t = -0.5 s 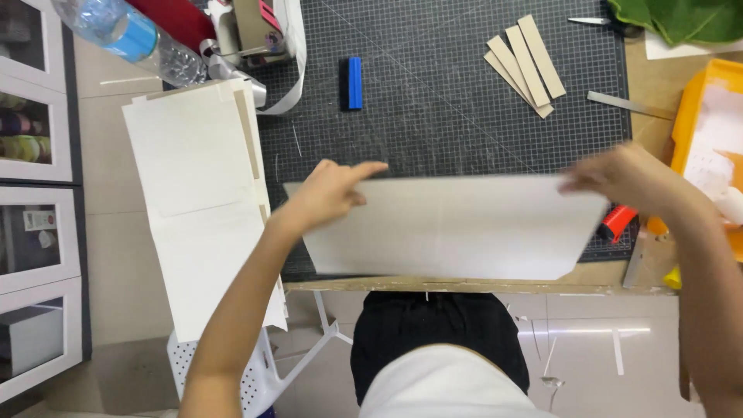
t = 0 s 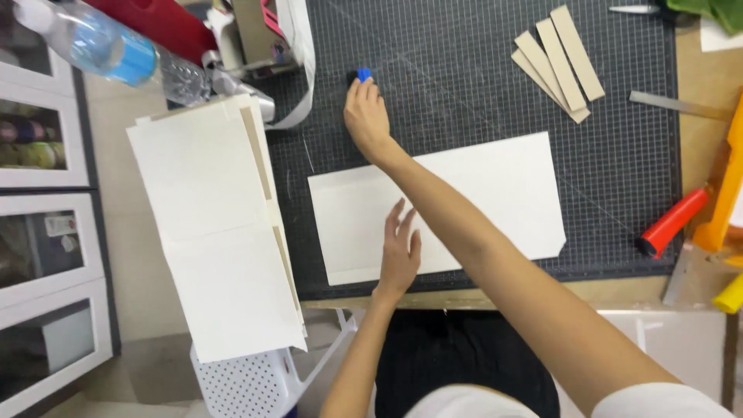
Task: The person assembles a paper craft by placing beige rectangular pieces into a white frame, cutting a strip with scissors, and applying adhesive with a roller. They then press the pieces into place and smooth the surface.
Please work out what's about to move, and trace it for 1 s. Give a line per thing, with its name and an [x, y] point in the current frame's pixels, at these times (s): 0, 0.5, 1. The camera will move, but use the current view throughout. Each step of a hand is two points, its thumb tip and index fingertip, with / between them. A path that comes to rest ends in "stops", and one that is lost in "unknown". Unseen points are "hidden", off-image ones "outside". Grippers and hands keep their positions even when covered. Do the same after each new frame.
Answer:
blue squeegee: [362, 88] [452, 222] [437, 180]
left hand: [414, 229]/[415, 205] [409, 193]/[391, 168] [405, 200]/[383, 174]
right hand: [351, 107]/[359, 80] [448, 223]/[441, 210] [433, 187]/[431, 179]

